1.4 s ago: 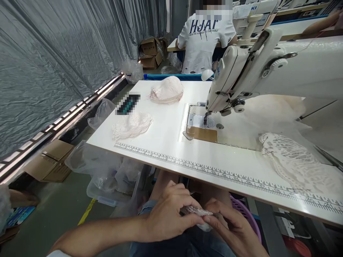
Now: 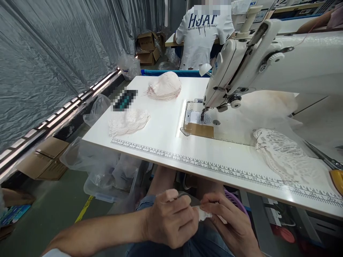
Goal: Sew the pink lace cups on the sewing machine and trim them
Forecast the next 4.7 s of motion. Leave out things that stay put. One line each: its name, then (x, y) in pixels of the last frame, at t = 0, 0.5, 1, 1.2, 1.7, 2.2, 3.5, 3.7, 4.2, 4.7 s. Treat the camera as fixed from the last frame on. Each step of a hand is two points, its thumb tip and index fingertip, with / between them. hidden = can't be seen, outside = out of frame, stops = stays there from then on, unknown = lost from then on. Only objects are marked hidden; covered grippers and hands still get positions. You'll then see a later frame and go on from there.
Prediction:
pale pink lace cup: (202, 213) (189, 209) (196, 213) (196, 208) (185, 135) (189, 129) (194, 108) stops
left hand: (197, 217)/(198, 217) (198, 198)/(193, 198) (199, 199)/(195, 199) (198, 189)/(197, 191) (204, 122)/(203, 123) (200, 116)/(198, 117) (202, 122)/(204, 124) (201, 122)/(205, 123) (201, 121)/(204, 123) (200, 116)/(201, 121)
right hand: (208, 210)/(201, 212) (197, 215)/(201, 219) (203, 221)/(206, 223) (197, 201)/(212, 215) (220, 131)/(216, 136) (214, 132)/(202, 128) (211, 130)/(203, 127) (211, 130)/(203, 127) unknown

